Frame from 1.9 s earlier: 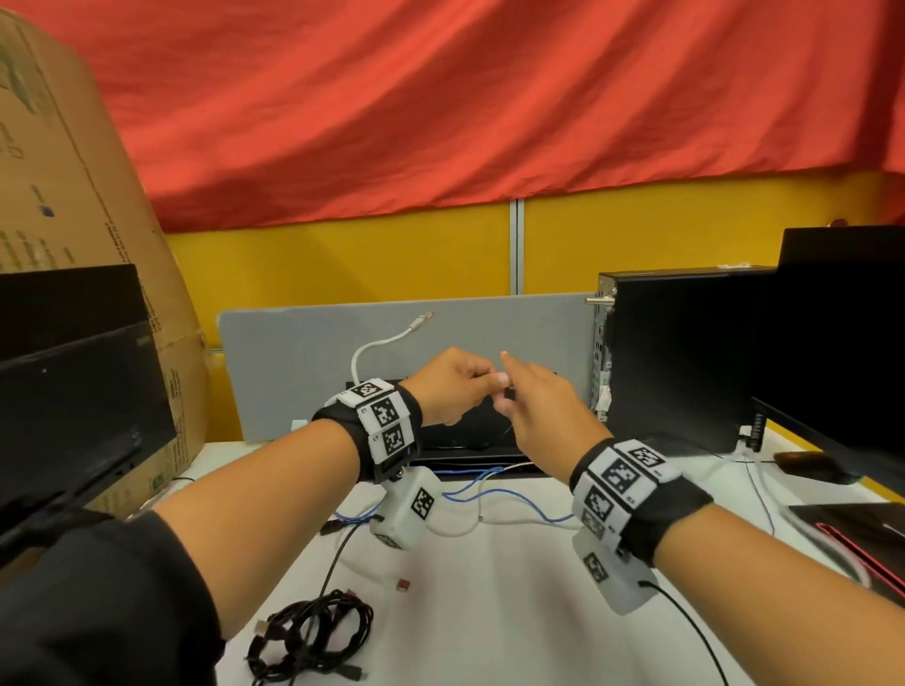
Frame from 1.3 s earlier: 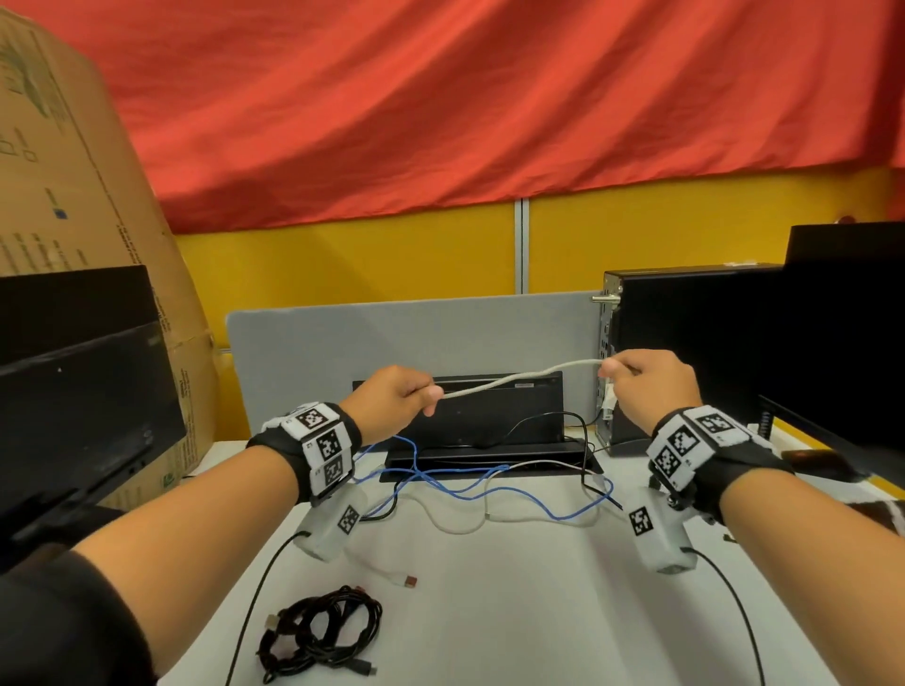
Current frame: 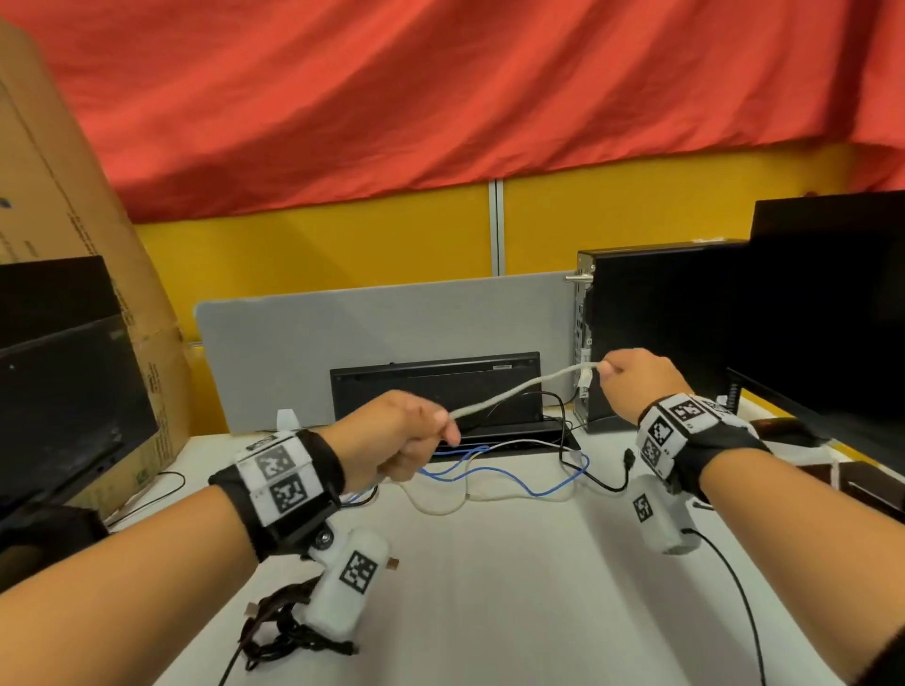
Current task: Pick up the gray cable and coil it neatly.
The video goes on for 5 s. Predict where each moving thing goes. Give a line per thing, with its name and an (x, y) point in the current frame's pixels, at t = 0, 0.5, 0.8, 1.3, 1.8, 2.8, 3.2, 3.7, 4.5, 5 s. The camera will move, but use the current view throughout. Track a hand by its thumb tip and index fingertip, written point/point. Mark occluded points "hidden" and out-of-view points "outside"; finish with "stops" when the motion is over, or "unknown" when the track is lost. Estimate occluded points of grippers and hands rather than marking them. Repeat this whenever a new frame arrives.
gray network cable: (523, 385) (442, 431) (460, 404) (483, 413) (482, 410) (431, 420) (471, 406) (488, 401) (414, 394) (413, 350)
left hand: (440, 416)/(456, 442) (421, 379)/(411, 343) (460, 426)/(483, 378) (489, 443)/(520, 410) (484, 395)/(524, 406) (437, 375)/(464, 363) (465, 404)/(493, 428) (471, 381)/(515, 396) (399, 346)/(412, 338) (445, 381)/(450, 363)
right hand: (604, 363)/(605, 389) (493, 479)/(519, 519) (476, 424)/(514, 460) (501, 368)/(511, 392) (503, 373)/(496, 404) (477, 431)/(495, 457) (484, 390)/(502, 396) (511, 384)/(538, 398) (471, 432)/(464, 429) (480, 429)/(444, 412)

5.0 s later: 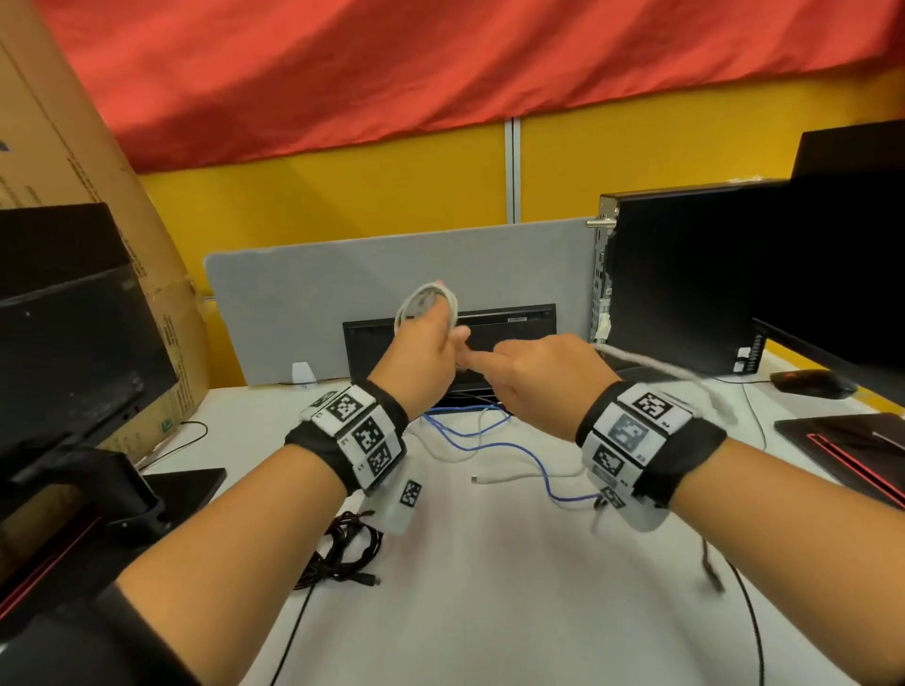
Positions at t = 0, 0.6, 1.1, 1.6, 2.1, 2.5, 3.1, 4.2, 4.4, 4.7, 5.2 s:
gray network cable: (428, 294) (490, 383) (494, 396) (491, 396) (493, 412) (512, 399) (503, 384) (494, 385) (495, 388) (493, 383) (477, 375)
left hand: (462, 326)/(466, 309) (500, 358)/(481, 392) (477, 353)/(484, 389) (479, 356)/(485, 397) (479, 351)/(482, 389) (509, 369)/(526, 395) (478, 362)/(467, 395) (462, 337)/(476, 372) (469, 343)/(496, 373) (464, 346)/(492, 372) (448, 338)/(454, 376)
right hand: (498, 374)/(461, 358) (495, 333)/(493, 334) (511, 379)/(486, 336) (516, 380)/(500, 382) (494, 380)/(478, 360) (507, 354)/(493, 376) (518, 369)/(497, 375) (497, 364)/(484, 371) (495, 382)/(482, 377) (475, 394)/(471, 394) (490, 383)/(485, 397)

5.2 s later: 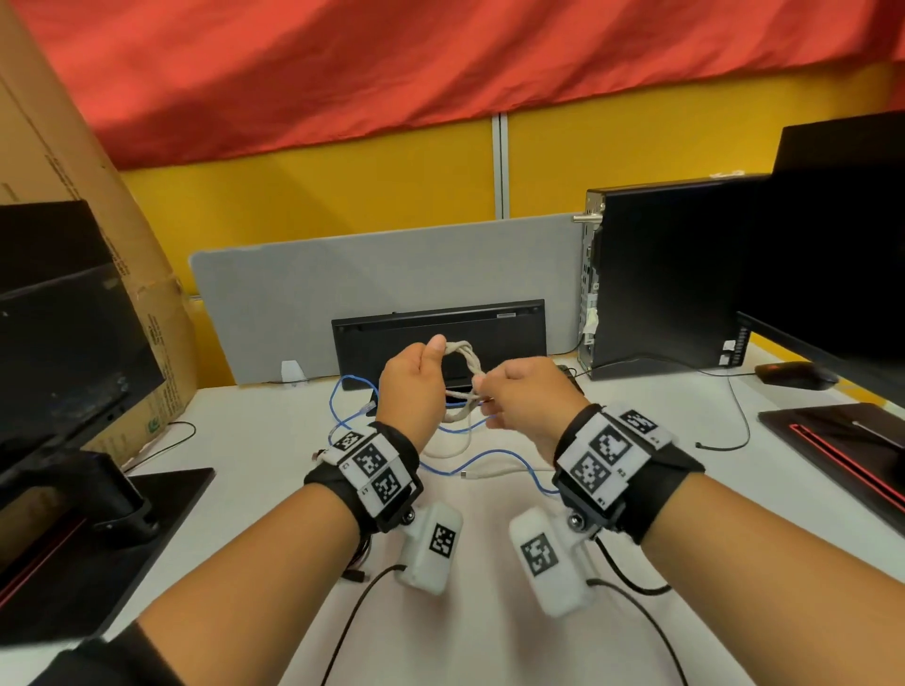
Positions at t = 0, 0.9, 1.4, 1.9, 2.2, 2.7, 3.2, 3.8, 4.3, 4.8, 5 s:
gray network cable: (464, 371) (464, 385) (480, 368) (483, 378) (489, 390) (467, 372) (472, 396) (494, 394) (497, 399) stops
left hand: (435, 334)/(441, 372) (430, 361)/(448, 374) (439, 348)/(459, 361) (451, 361)/(476, 372) (455, 373)/(479, 393) (433, 361)/(455, 367) (463, 357)/(474, 382) (465, 358)/(474, 383) (474, 368)/(491, 393) (478, 382)/(470, 400) (481, 394)/(476, 404)
right hand: (476, 378)/(472, 393) (513, 368)/(499, 377) (505, 362)/(490, 364) (504, 366)/(482, 360) (484, 389)/(469, 379) (505, 395)/(507, 402) (507, 375)/(498, 373) (511, 380)/(503, 377) (505, 384)/(499, 379) stops

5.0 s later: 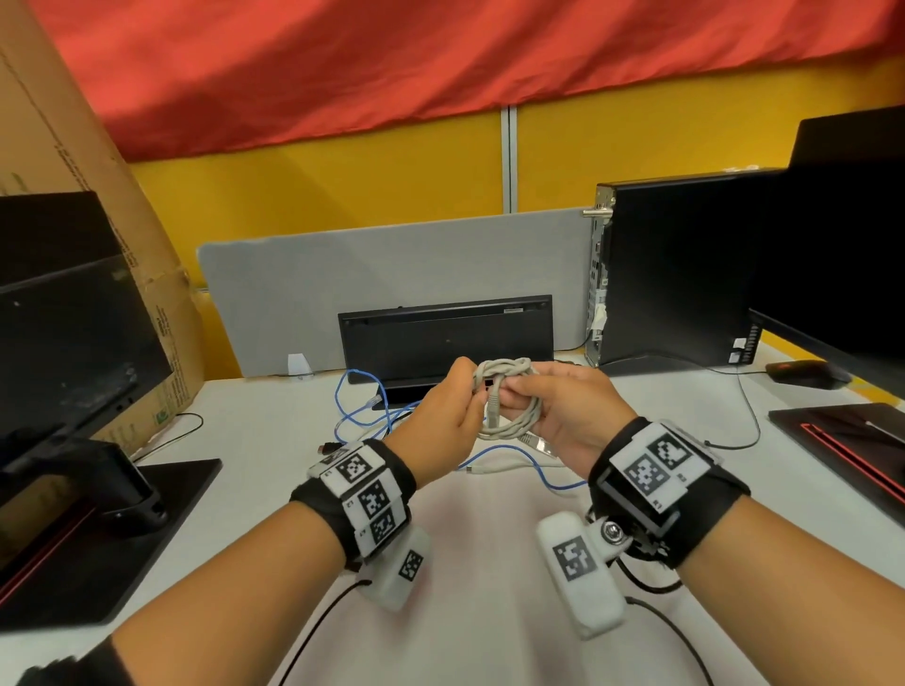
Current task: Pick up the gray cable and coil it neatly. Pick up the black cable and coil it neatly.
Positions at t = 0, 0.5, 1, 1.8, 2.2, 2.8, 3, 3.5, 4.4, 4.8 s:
gray network cable: (506, 397) (502, 387) (504, 383) (447, 413) (383, 443) (362, 541) (350, 538) hidden hidden (354, 532)
black HDMI cable: (643, 587) (643, 587) (643, 587) (643, 587) (643, 587) (643, 587) (643, 587) (588, 520) (651, 421) (668, 296)
left hand: (488, 388)/(483, 398) (478, 382)/(480, 375) (489, 357)/(486, 366) (438, 384)/(430, 402) (380, 424)/(363, 430) (350, 518)/(338, 525) (335, 518)/(322, 522) (454, 460)/(453, 451) (621, 446)/(623, 450) (529, 333)/(526, 355)
right hand: (509, 385)/(500, 375) (509, 380)/(496, 367) (499, 370)/(498, 376) (457, 404)/(459, 407) (411, 454)/(410, 444) (400, 536)/(409, 537) (428, 514)/(438, 511) (550, 455)/(582, 455) (625, 415)/(616, 422) (683, 297)/(676, 313)

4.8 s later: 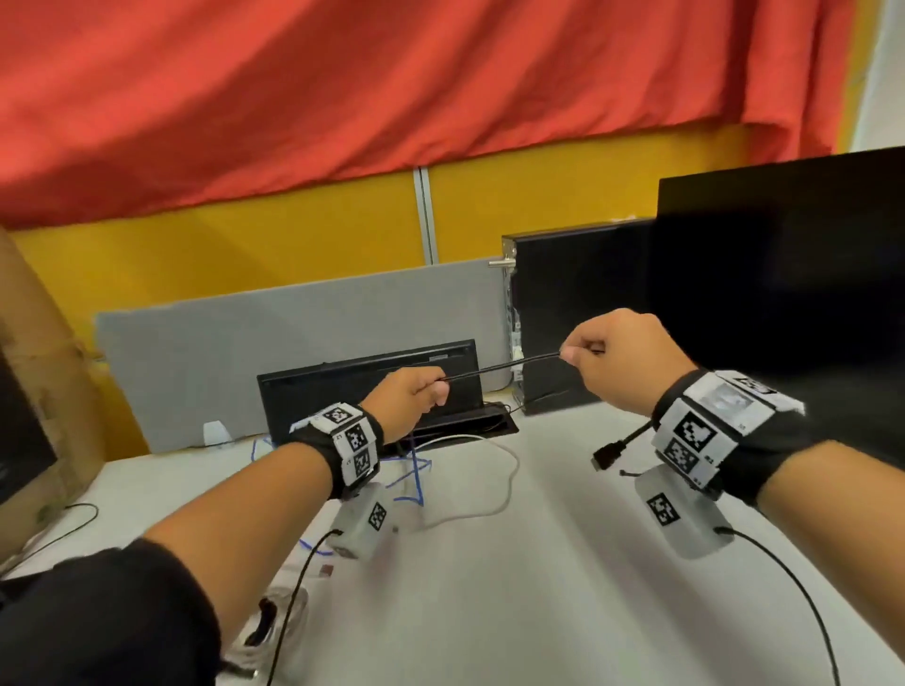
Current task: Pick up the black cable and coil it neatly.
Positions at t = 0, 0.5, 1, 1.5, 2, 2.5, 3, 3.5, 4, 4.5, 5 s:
black HDMI cable: (506, 365) (485, 372) (445, 344) (458, 334) (469, 362) (454, 384) (435, 385) (398, 477) (442, 426) (444, 410) (401, 391)
left hand: (439, 386)/(436, 408) (358, 357)/(362, 380) (429, 338)/(428, 356) (362, 355)/(358, 381) (321, 373)/(313, 402) (289, 404)/(274, 431) (283, 340)/(297, 349) (281, 396)/(267, 374) (396, 470)/(407, 458) (392, 456)/(427, 454) (351, 394)/(374, 384)
right hand: (567, 345)/(562, 360) (608, 385)/(598, 394) (458, 337)/(470, 367) (550, 315)/(542, 332) (604, 345)/(598, 363) (589, 361)/(581, 374) (572, 431)/(568, 451) (457, 531)/(519, 530) (497, 349)/(542, 391) (491, 353)/(512, 386) (434, 414)/(429, 429)

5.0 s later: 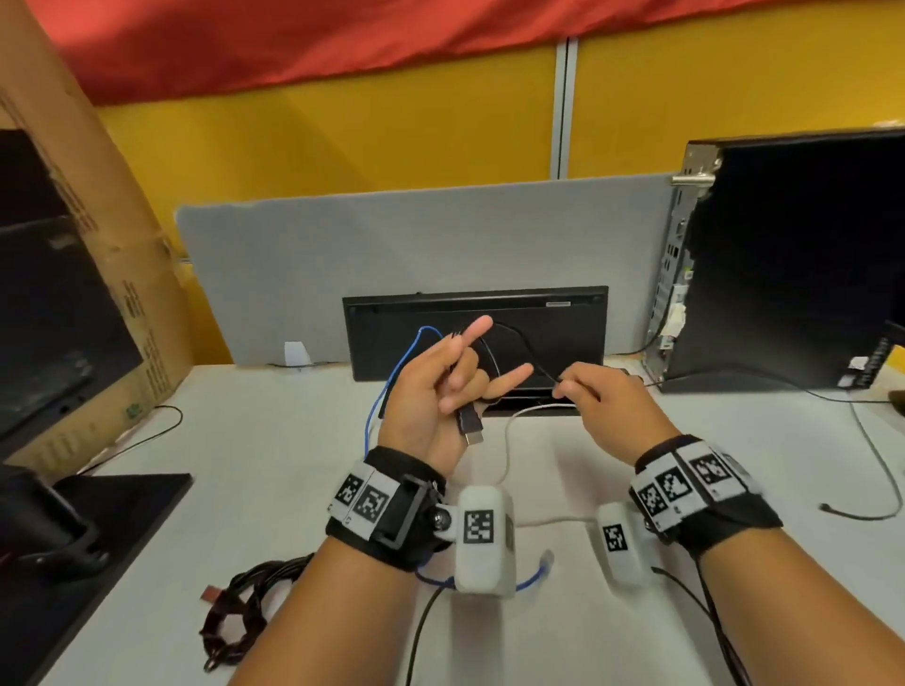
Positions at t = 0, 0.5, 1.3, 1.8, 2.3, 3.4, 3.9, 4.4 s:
black HDMI cable: (523, 344) (467, 387) (493, 403) (512, 360) (512, 380) (500, 401) (497, 392) (485, 390)
left hand: (468, 344)/(495, 331) (409, 313)/(420, 297) (469, 356)/(482, 348) (489, 339)/(509, 380) (483, 329)/(491, 379) (476, 343)/(480, 386) (470, 324)/(476, 372) (461, 325)/(469, 367)
right hand: (562, 381)/(555, 400) (501, 441)/(497, 458) (510, 426)/(498, 431) (546, 338)/(529, 339) (534, 331)/(537, 277) (482, 396)/(485, 358) (490, 369)/(537, 387) (479, 373)/(500, 385)

